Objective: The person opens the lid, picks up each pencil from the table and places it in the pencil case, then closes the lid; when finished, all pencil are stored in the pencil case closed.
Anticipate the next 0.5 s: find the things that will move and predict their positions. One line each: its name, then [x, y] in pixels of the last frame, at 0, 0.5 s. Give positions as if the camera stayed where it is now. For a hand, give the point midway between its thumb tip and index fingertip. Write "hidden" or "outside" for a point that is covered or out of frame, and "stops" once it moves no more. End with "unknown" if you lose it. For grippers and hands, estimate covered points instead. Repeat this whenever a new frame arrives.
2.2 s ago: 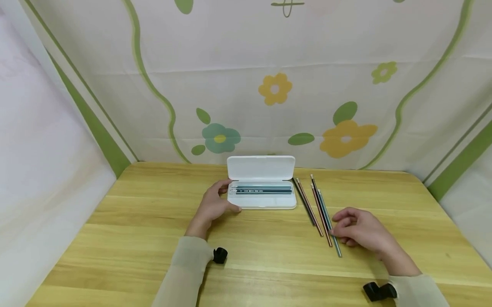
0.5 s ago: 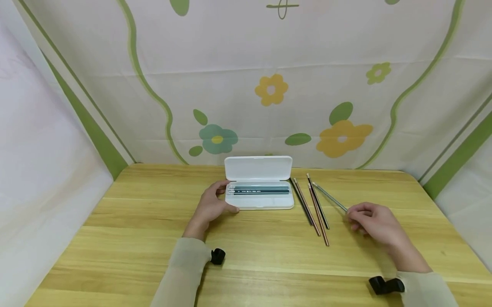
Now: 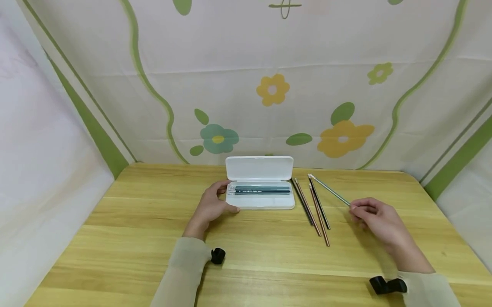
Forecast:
teal pencil with white eraser: [333, 193] [310, 183]
right hand: [352, 207] [329, 192]

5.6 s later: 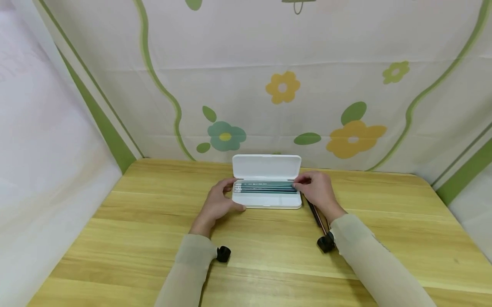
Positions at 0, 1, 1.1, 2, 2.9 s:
right hand: [295, 185] [314, 173] [320, 173] [337, 211] [335, 224]

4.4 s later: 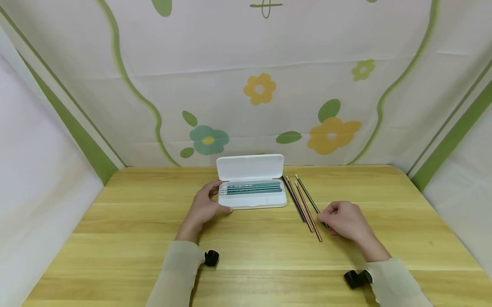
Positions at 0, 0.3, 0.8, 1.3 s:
black pencil with white eraser: [312, 202] [311, 201] [318, 190] [301, 169]
right hand: [322, 221] [324, 220] [329, 210] [322, 190]

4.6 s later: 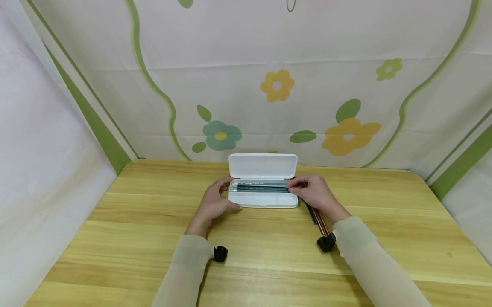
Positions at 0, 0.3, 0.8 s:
right hand: [291, 189] [291, 190] [302, 187]

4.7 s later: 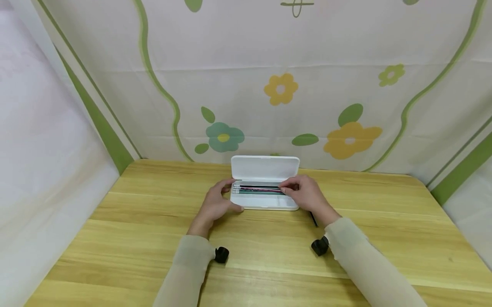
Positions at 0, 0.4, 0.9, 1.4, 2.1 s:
right hand: [282, 190] [301, 187] [328, 201] [332, 216] [327, 227]

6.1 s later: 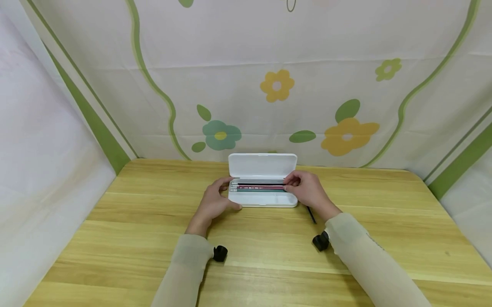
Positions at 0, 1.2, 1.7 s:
right hand: [285, 187] [315, 203] [314, 211]

